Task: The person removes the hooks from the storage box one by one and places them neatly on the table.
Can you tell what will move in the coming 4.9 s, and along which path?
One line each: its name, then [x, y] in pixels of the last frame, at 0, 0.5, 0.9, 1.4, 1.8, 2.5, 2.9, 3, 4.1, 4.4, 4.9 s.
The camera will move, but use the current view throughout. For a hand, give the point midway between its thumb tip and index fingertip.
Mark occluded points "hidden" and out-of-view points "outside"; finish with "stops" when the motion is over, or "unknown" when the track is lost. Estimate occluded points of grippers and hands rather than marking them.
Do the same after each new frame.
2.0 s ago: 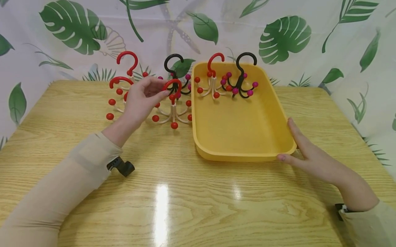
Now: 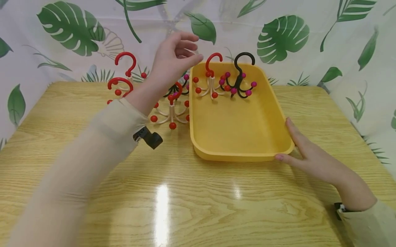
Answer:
red and cream multi-prong hook: [210, 80] [210, 80] [210, 80] [212, 79] [212, 80] [216, 74] [223, 71] [224, 71] [160, 111] [133, 122] [122, 131]
left hand: [206, 55] [227, 60] [223, 60] [219, 63] [220, 65] [227, 56] [234, 50] [235, 49] [170, 83] [144, 96] [131, 107]

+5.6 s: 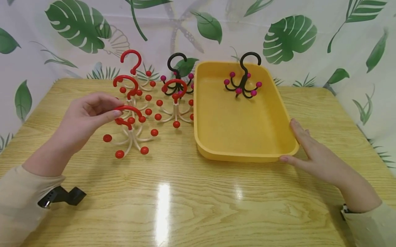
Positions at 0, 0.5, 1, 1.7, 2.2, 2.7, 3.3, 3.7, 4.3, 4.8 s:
left hand: [135, 109] [131, 109] [129, 110] [125, 95] [159, 82] [218, 82] [251, 67] [252, 60] [252, 65] [246, 66]

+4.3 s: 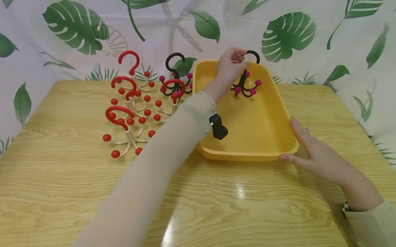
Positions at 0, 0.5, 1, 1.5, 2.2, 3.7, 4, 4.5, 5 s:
black multi-prong hook with magenta tips: [244, 77] [244, 77] [243, 78] [244, 78] [248, 82] [182, 118] [170, 130] [167, 138] hidden
left hand: [250, 64] [245, 65] [248, 69] [250, 72] [255, 70] [183, 98] [168, 112] [166, 121] unknown

